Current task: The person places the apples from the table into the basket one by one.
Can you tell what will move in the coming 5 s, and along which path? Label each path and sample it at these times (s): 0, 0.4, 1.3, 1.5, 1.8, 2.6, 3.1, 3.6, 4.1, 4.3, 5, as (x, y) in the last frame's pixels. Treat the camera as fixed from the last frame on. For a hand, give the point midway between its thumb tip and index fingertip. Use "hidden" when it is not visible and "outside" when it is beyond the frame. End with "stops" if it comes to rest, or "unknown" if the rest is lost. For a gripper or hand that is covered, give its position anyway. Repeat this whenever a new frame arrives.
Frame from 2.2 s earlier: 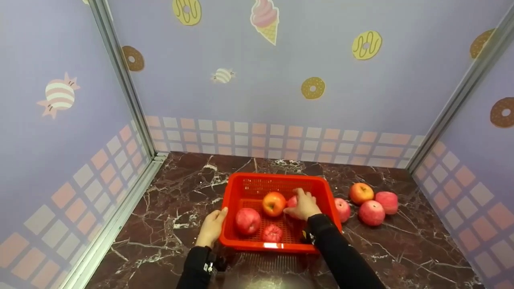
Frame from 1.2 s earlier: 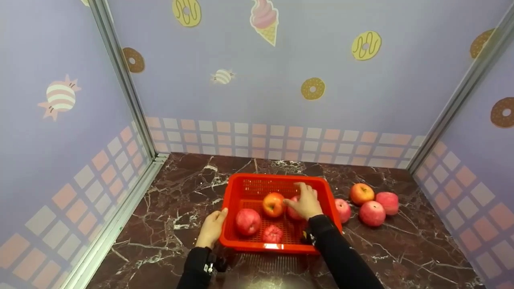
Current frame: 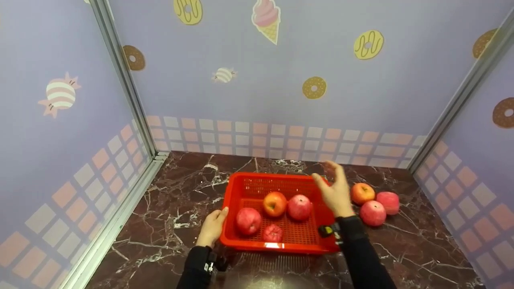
pink-red apple: (342, 210) (342, 210) (342, 210) (341, 207) (339, 206) (340, 208) (343, 206) (348, 201) (358, 184) (355, 175) (305, 181)
right hand: (317, 165) (350, 179) (335, 199) (331, 199) (330, 200) (334, 201) (334, 200) (340, 193) (350, 174) (347, 164) (296, 172)

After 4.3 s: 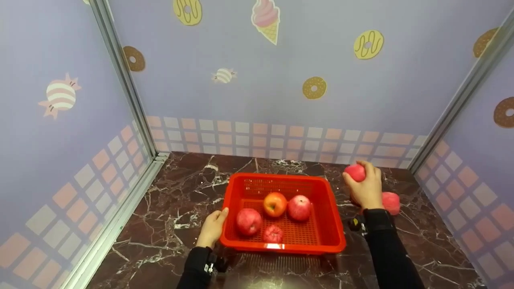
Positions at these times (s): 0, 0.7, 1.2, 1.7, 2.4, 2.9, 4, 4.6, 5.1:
pink-red apple: (356, 175) (306, 181) (293, 192) (284, 206) (287, 217) stops
right hand: (347, 165) (296, 173) (283, 185) (274, 202) (276, 207) (276, 208) (276, 198) (293, 177) (320, 163)

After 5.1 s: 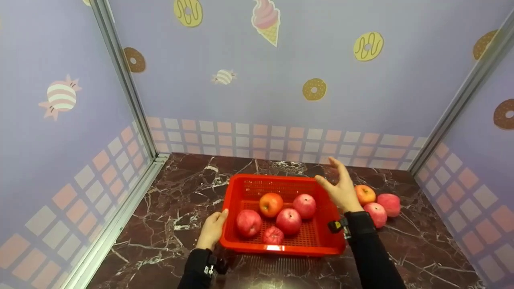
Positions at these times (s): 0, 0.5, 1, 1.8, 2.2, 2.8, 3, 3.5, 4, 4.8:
pink-red apple: (375, 214) (375, 214) (375, 214) (375, 214) (371, 213) (369, 216) (368, 217) (369, 217) (370, 217) (366, 208)
right hand: (320, 164) (349, 164) (361, 176) (364, 197) (363, 202) (360, 207) (359, 208) (361, 209) (362, 209) (359, 198)

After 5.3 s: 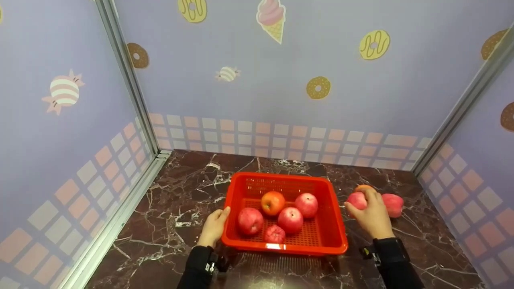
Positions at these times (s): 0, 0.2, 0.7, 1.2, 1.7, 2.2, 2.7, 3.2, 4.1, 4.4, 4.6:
pink-red apple: (358, 202) (349, 204) (321, 222) (312, 230) (309, 232) (309, 231) (309, 233) (309, 234) (309, 233) (312, 235) (312, 235)
right hand: (347, 194) (338, 196) (310, 217) (300, 228) (298, 230) (299, 229) (301, 231) (302, 234) (298, 228) (300, 221) (300, 219)

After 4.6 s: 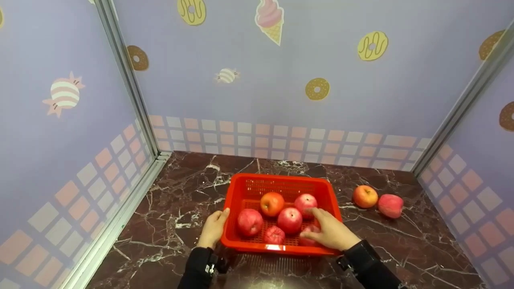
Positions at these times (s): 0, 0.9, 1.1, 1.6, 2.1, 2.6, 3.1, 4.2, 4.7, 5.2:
right hand: (300, 220) (333, 199) (346, 194) (385, 193) (384, 197) (384, 201) (385, 200) (381, 207) (382, 207) (385, 205)

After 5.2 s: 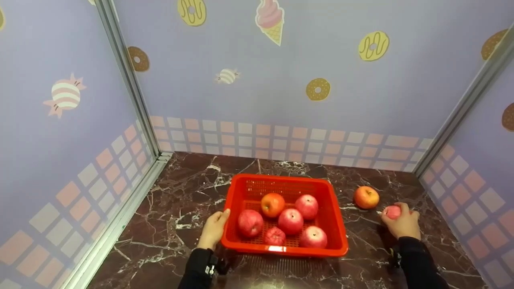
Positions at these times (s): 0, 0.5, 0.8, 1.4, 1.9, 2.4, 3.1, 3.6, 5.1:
pink-red apple: (394, 214) (393, 201) (379, 193) (329, 214) (299, 230) (294, 230) (290, 233) stops
right hand: (386, 206) (385, 192) (370, 184) (320, 207) (289, 225) (283, 225) (281, 225) (284, 226) (284, 222)

